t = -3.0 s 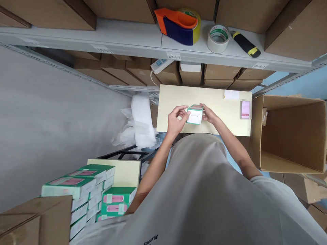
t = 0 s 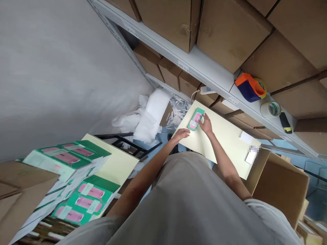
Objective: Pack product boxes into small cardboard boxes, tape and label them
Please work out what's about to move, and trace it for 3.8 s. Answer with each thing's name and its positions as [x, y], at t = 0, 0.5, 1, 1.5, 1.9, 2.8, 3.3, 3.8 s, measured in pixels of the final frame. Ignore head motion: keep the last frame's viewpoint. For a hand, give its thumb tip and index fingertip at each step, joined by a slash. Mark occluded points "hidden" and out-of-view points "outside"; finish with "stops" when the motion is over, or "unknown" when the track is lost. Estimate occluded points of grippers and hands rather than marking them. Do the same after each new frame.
small cardboard box with white labels: hidden hidden hidden outside outside outside hidden [167, 189]
left hand: [192, 131]/[189, 131] [181, 147]/[177, 147] [137, 199]/[136, 194] outside outside unknown
right hand: [199, 120]/[201, 115] [189, 136]/[188, 132] [141, 182]/[136, 181] outside outside unknown

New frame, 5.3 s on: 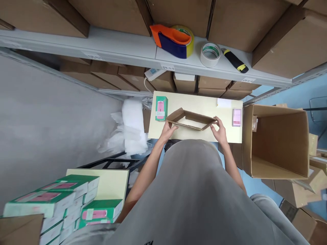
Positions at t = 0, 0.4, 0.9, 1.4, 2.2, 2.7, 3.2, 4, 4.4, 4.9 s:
small cardboard box with white labels: [191, 120] [191, 120] [190, 125] [192, 128] [192, 129] [191, 129] [193, 128] [193, 124] [192, 124] [190, 124]
left hand: [178, 126]/[175, 116] [175, 117]/[175, 119] [171, 128]/[173, 125] [176, 132]/[177, 126] [184, 137]/[182, 130] [181, 132]/[175, 123] [179, 127]/[178, 122] [180, 120]/[178, 114] [180, 121]/[179, 115] [177, 113]/[174, 103]
right hand: [210, 124]/[213, 116] [208, 124]/[212, 116] [204, 122]/[206, 116] [205, 120]/[204, 118] [204, 123]/[205, 121] [205, 122]/[202, 122] [204, 129]/[205, 124] [207, 120]/[206, 115] [205, 119]/[204, 115] [202, 111]/[202, 105]

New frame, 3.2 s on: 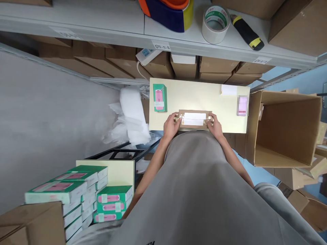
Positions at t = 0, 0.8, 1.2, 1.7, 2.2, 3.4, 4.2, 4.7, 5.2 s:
orange and blue tape dispenser: [167, 12] [167, 12] [167, 12] [167, 12] outside [193, 105] [192, 116] [193, 120] [200, 125]
left hand: [181, 118]/[179, 113] [181, 111]/[179, 104] [181, 111]/[179, 105] [178, 103]/[173, 91] [158, 41]/[160, 43] [185, 123]/[185, 118] [175, 118]/[175, 110] [179, 127]/[178, 124] [179, 119]/[181, 121]
right hand: [207, 120]/[208, 115] [210, 110]/[209, 105] [208, 109]/[207, 104] [205, 101]/[205, 93] [165, 20]/outside [186, 119]/[186, 110] [190, 128]/[190, 120] [193, 131]/[192, 123] [202, 135]/[206, 131]

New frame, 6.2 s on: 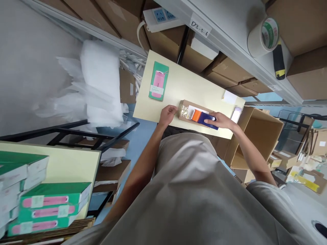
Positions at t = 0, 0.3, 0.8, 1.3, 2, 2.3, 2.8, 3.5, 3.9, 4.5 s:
orange and blue tape dispenser: [204, 118] [204, 120] [205, 119] [204, 119] [202, 118] [203, 118] [203, 119] [203, 119] [207, 119] [226, 125]
left hand: [178, 108]/[177, 109] [177, 109]/[175, 105] [184, 111]/[183, 111] [182, 109]/[182, 109] [182, 108]/[180, 108] [181, 108]/[180, 108] [181, 108]/[180, 108] [179, 109]/[179, 108] stops
right hand: [203, 121]/[209, 123] [203, 121]/[206, 123] [201, 121]/[206, 123] [201, 121]/[209, 124] [199, 120]/[206, 123] [199, 120]/[206, 123] [199, 120]/[205, 122] [200, 120]/[207, 123] [205, 121]/[210, 123] [223, 127]/[228, 130]

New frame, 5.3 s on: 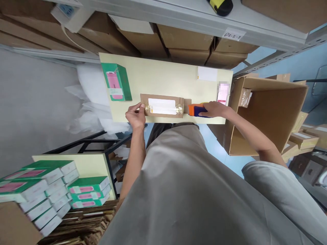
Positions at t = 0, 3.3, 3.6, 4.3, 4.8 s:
small cardboard box with white labels: [163, 106] [166, 106] [164, 106] [155, 113] [154, 106]
orange and blue tape dispenser: [200, 110] [182, 85] stops
left hand: [142, 105]/[142, 103] [153, 104]/[151, 104] [155, 105]/[142, 94] [136, 112]/[137, 108] [132, 118]/[136, 110]
right hand: [199, 115]/[203, 112] [180, 102]/[186, 96] [173, 104]/[191, 97] [168, 119]/[177, 115] [168, 123]/[171, 116]

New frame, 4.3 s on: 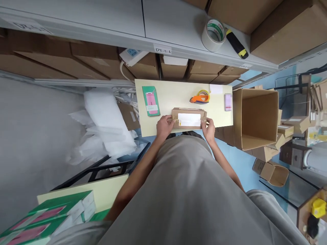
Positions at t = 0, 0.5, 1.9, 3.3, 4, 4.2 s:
small cardboard box with white labels: [189, 118] [184, 114] [184, 109] [186, 114] [154, 152] [120, 200]
left hand: [174, 120]/[173, 117] [168, 126]/[169, 120] [173, 122]/[170, 118] [168, 123]/[169, 121] [139, 175]/[138, 172] [113, 226]/[112, 221]
right hand: [202, 120]/[205, 118] [196, 127]/[197, 121] [202, 109]/[201, 112] [203, 113]/[205, 116] [174, 142]/[176, 138] [139, 183]/[145, 173]

